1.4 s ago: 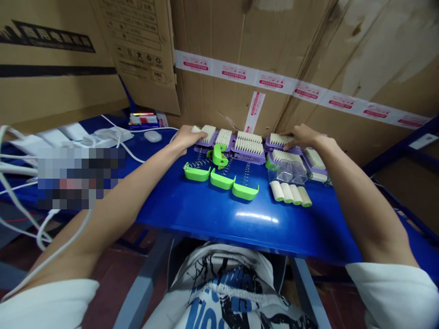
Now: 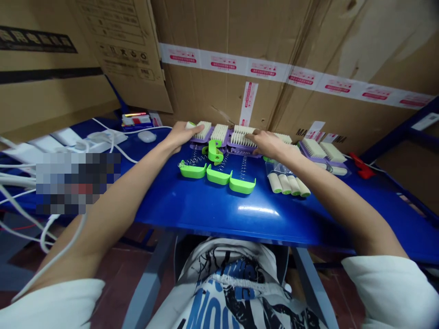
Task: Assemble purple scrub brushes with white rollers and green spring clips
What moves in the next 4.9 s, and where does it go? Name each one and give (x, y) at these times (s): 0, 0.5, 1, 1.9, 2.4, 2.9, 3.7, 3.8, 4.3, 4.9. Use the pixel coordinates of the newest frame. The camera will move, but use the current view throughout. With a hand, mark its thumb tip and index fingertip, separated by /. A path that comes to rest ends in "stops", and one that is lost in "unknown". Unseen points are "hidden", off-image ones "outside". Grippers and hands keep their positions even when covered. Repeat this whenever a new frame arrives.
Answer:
white roller with green end: (190, 126) (185, 107) (257, 150) (284, 179) stops
purple scrub brush: (283, 150) (283, 150) (283, 150) (283, 150) (283, 150) (283, 150) (285, 147) (285, 141) (245, 131) (255, 154)
green spring clip: (268, 157) (268, 157) (268, 157) (268, 157) (268, 157) (268, 157) (272, 149) (274, 138) (220, 134) (225, 145)
left hand: (205, 127)/(198, 130) (205, 104)/(198, 117) (256, 146)/(250, 144) (251, 156)/(241, 154) (238, 134)/(229, 138) (219, 124)/(211, 128) (218, 123)/(212, 127) (215, 119)/(209, 123) (250, 159)/(235, 94) (247, 164)/(246, 111)
right hand: (256, 153)/(248, 140) (246, 143)/(242, 119) (256, 166)/(246, 131) (283, 190)/(275, 175) (294, 152)/(290, 148) (274, 150)/(274, 142) (280, 147)/(272, 138) (284, 137)/(274, 127) (248, 142)/(232, 109) (263, 173)/(261, 133)

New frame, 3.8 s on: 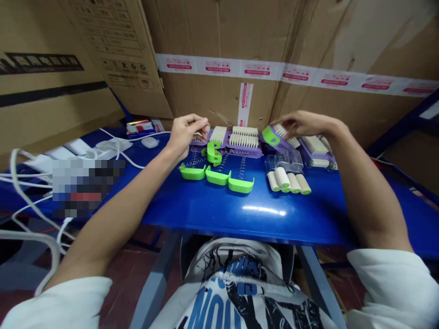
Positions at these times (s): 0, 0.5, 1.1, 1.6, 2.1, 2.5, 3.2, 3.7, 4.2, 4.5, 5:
purple scrub brush: (283, 139) (208, 125) (238, 153) (244, 158) (237, 187) (254, 162) (257, 158) (258, 166) (292, 135) (305, 127) (286, 139)
green spring clip: (270, 136) (200, 134) (211, 146) (217, 153) (208, 192) (229, 156) (230, 158) (215, 141) (203, 127) (214, 149) (223, 170)
clear plastic cap: hidden hidden (275, 176) (291, 169) (287, 188) (298, 169) (285, 177) (279, 187) (307, 166) (308, 163) (302, 173)
white roller with green end: hidden hidden hidden (290, 170) (285, 189) (296, 169) (284, 177) hidden hidden hidden hidden
left hand: (210, 122)/(205, 126) (243, 159)/(224, 96) (242, 164)/(236, 112) (234, 177)/(244, 129) (250, 174)/(235, 167) (238, 180)/(245, 136) (244, 171)/(248, 129) (238, 172)/(251, 133) (219, 141)/(213, 111) (225, 164)/(226, 137) (235, 173)/(226, 153)
right hand: (281, 135)/(271, 125) (238, 142)/(220, 112) (259, 171)/(252, 133) (266, 177)/(255, 143) (264, 193)/(241, 172) (272, 174)/(262, 141) (260, 179)/(261, 142) (255, 183)/(257, 147) (282, 155)/(297, 116) (290, 144)/(311, 109) (274, 160)/(290, 123)

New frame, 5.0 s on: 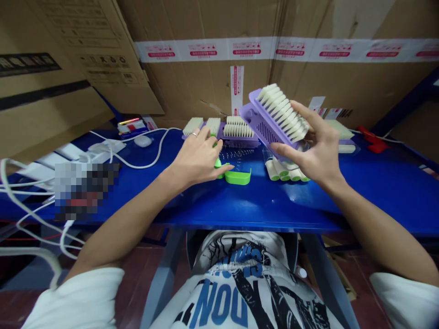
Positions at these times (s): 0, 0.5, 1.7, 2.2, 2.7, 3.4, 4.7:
purple scrub brush: (276, 119) (255, 145) (200, 106) (203, 107) (203, 107) (205, 110) (244, 160)
green spring clip: (217, 162) hidden (227, 155) stops
clear plastic cap: (300, 158) (293, 172) (316, 113) (300, 134) (299, 136) (312, 147) hidden
white roller with green end: hidden hidden (234, 107) (237, 110) (238, 111) (239, 117) (285, 150)
left hand: (231, 165)/(221, 144) (246, 175)/(238, 114) (188, 102)/(194, 102) (191, 104)/(197, 106) (192, 102)/(198, 107) (194, 102)/(192, 106) (253, 183)/(236, 140)
right hand: (269, 146)/(285, 103) (257, 173)/(254, 123) (302, 127)/(316, 95) (288, 141)/(286, 121) (288, 147)/(287, 127) (314, 158)/(301, 142) (267, 158)/(262, 142)

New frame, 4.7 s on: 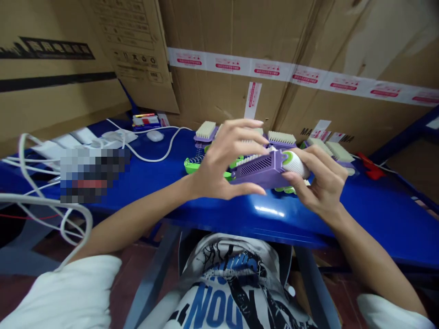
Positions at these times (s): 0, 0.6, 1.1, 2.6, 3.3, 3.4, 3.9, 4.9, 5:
purple scrub brush: (259, 168) (260, 177) hidden (265, 63) (295, 144) (298, 145) (290, 148) (285, 146) (285, 147)
white roller with green end: (294, 164) (274, 195) hidden (296, 182) stops
left hand: (266, 190)/(256, 150) (277, 210)/(256, 193) (241, 134)/(223, 109) (219, 103)/(223, 111) (205, 138)/(199, 129) stops
right hand: (281, 170)/(276, 154) (268, 193)/(261, 177) unknown

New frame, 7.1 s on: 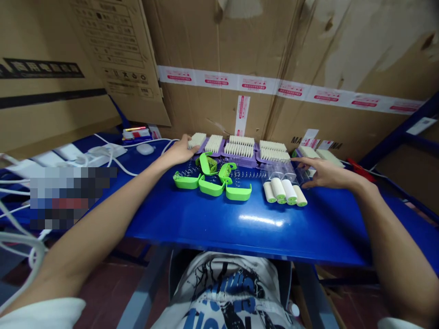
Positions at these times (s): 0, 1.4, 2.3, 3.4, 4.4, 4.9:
purple scrub brush: (308, 154) (308, 154) (308, 154) (308, 154) (308, 152) (290, 140)
left hand: (198, 147)/(191, 139) (198, 146)/(192, 139) (198, 147)/(193, 142) (194, 142)/(190, 140) (192, 131)/(190, 123) (242, 181)/(235, 135)
right hand: (301, 185)/(289, 160) (299, 186)/(287, 171) (292, 167)/(291, 169) (298, 169)/(303, 170) (303, 161)/(313, 145) (285, 172)/(297, 155)

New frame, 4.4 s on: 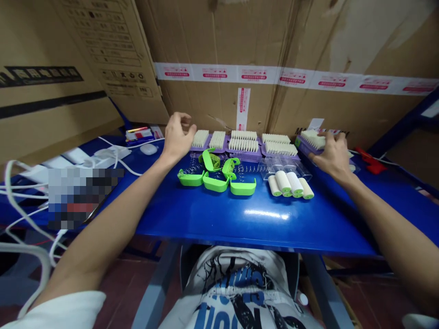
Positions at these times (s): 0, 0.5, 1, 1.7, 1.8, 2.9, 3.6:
purple scrub brush: (313, 143) (296, 129) (245, 146) (204, 116) (205, 117) (210, 123) (258, 155)
clear plastic cap: hidden (325, 170) (288, 156) (307, 139) (309, 156) (302, 165) hidden
left hand: (193, 127)/(190, 120) (246, 175)/(237, 129) (247, 173)/(224, 121) (206, 126)/(184, 105) (208, 127)/(186, 105) (210, 133)/(190, 107) (246, 165)/(244, 141)
right hand: (308, 153)/(318, 135) (290, 164)/(302, 146) (274, 175)/(281, 140) (297, 161)/(300, 128) (304, 164)/(299, 146) (310, 174)/(303, 145) (276, 173)/(287, 141)

